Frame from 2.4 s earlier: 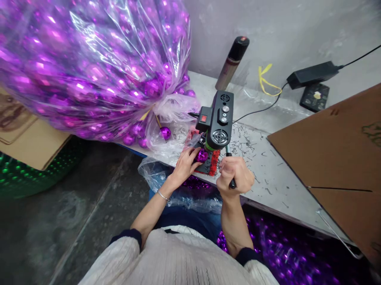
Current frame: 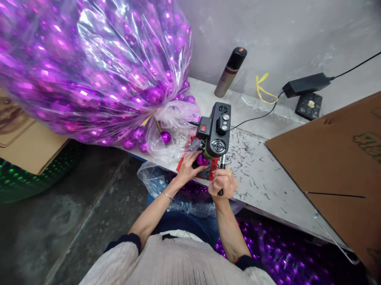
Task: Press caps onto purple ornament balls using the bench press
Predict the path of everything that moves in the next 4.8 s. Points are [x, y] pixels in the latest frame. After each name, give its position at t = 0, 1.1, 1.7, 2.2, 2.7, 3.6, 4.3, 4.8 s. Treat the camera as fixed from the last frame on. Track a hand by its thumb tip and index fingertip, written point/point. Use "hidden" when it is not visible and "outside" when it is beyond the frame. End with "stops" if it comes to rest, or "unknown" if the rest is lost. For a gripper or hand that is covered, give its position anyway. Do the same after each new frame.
purple ornament ball: [166, 138] [176, 139] [200, 157] [203, 159] [202, 159] [202, 160] hidden hidden
black-handled bench press lever: [221, 177] [227, 176] [232, 176] [231, 177] [222, 178] [230, 176] [224, 176] [223, 175]
left hand: [207, 167]/[203, 151] [176, 139]/[173, 132] [203, 165]/[198, 152] [205, 167]/[201, 151] [205, 168]/[201, 151] [204, 167]/[200, 152] [170, 125]/[171, 117] unknown
right hand: [219, 178]/[213, 183] [222, 173]/[216, 180] [228, 171]/[220, 178] [226, 173]/[218, 179] [218, 180]/[211, 182] [225, 172]/[216, 177] [220, 173]/[212, 180] [218, 174]/[211, 180]

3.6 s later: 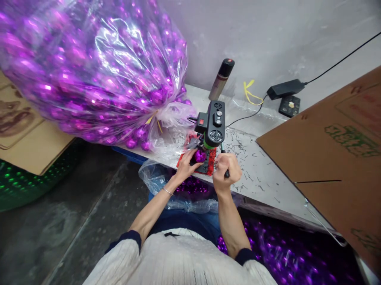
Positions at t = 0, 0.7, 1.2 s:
left hand: [202, 163]/[198, 150] [169, 126]/[169, 120] unknown

